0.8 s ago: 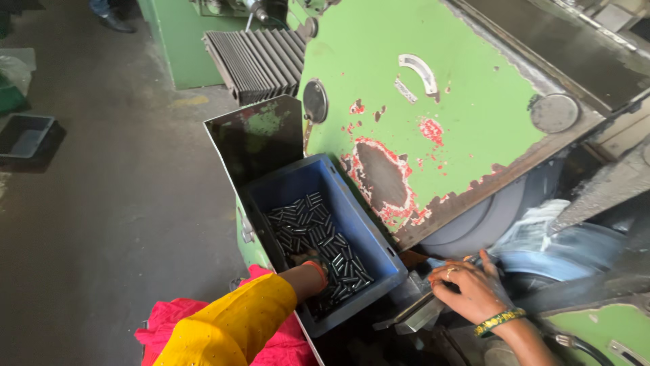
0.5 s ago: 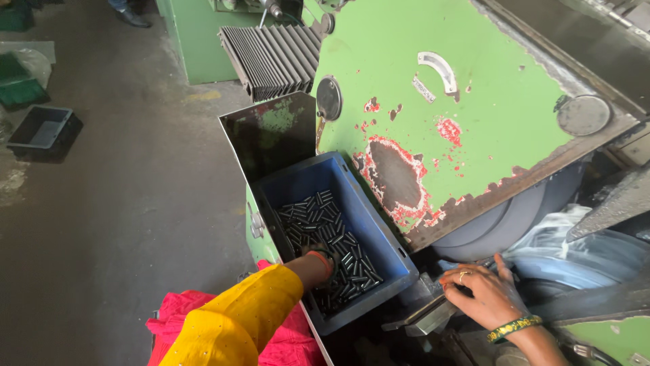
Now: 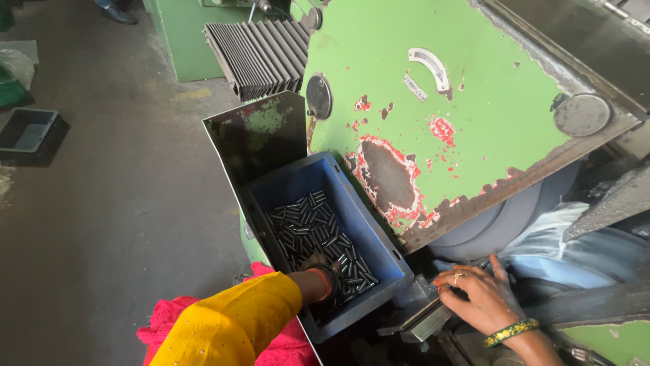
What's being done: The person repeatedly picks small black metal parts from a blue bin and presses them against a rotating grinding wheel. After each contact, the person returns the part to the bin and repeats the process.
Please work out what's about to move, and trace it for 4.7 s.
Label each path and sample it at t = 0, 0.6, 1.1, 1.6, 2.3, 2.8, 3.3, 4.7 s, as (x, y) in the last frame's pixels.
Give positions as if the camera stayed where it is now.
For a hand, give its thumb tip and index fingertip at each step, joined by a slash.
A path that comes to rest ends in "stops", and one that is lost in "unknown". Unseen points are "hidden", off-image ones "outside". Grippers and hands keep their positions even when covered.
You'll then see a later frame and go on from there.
handful of small metal pins: hidden hidden (346, 241) (342, 247) (393, 289) (380, 267) (347, 258) (379, 276)
left hand: (341, 267)/(331, 258) (333, 283)/(332, 273) (348, 224)/(356, 223) (343, 228)/(352, 233) (399, 272)/(410, 283) (387, 248)/(396, 256) (355, 234)/(358, 241) (389, 267)/(396, 260)

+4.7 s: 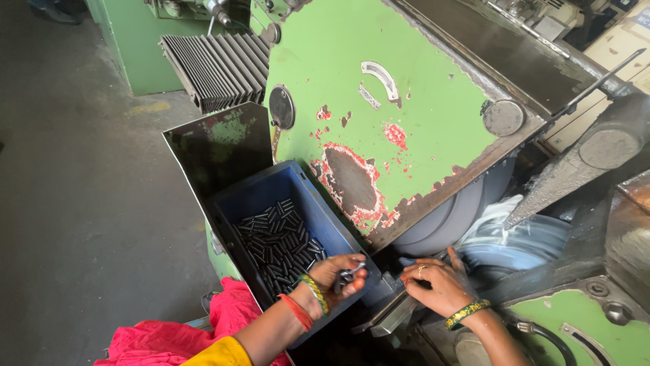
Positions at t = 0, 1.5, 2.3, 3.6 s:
handful of small metal pins: (348, 274) (385, 293) (336, 263) (326, 238)
left hand: (357, 265)/(362, 259) (385, 271)/(397, 283) (333, 246)/(345, 243) (328, 238)/(326, 240)

